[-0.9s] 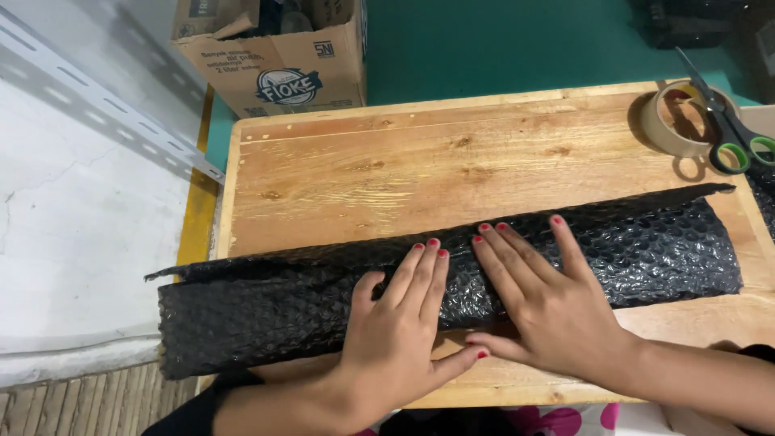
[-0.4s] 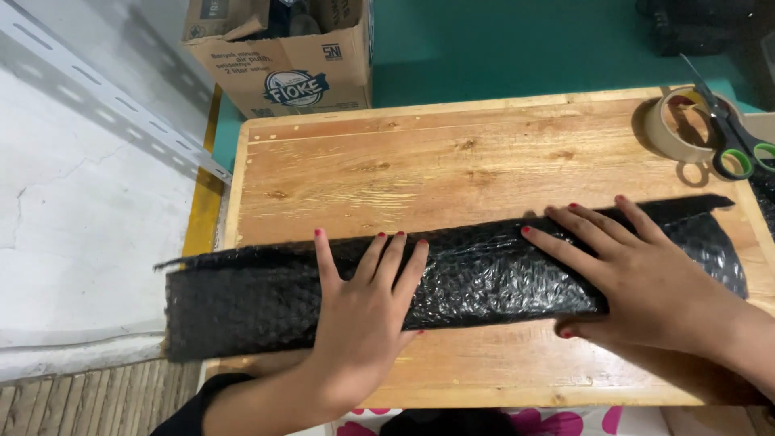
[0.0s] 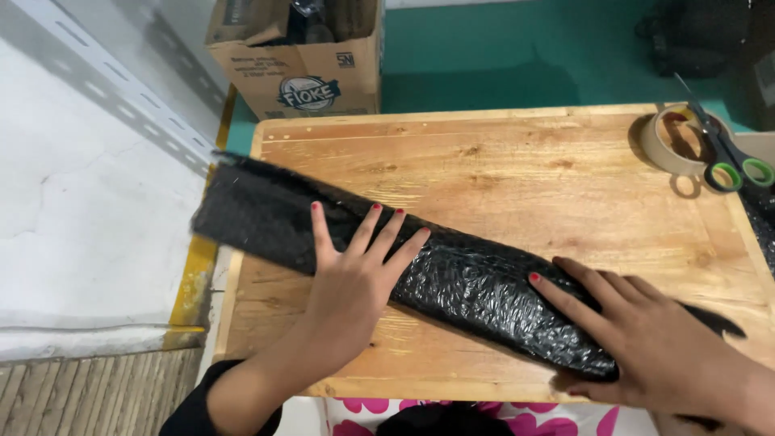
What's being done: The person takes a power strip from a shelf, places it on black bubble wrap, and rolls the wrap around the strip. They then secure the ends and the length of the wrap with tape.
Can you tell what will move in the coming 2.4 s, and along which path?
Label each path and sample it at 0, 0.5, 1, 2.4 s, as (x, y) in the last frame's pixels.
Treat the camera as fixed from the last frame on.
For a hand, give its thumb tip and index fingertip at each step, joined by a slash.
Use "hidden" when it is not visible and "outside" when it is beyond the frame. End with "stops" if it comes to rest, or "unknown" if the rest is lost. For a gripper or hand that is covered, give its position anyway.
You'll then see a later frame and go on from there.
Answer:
black bubble wrap roll: (454, 279) (456, 277) (456, 251) (452, 228)
left hand: (361, 275)/(426, 230) (379, 238)/(465, 212) (370, 235)/(471, 207) (424, 401)/(463, 392)
right hand: (560, 394)/(535, 278) outside/(511, 385) (513, 423)/(484, 384) (515, 405)/(482, 384)

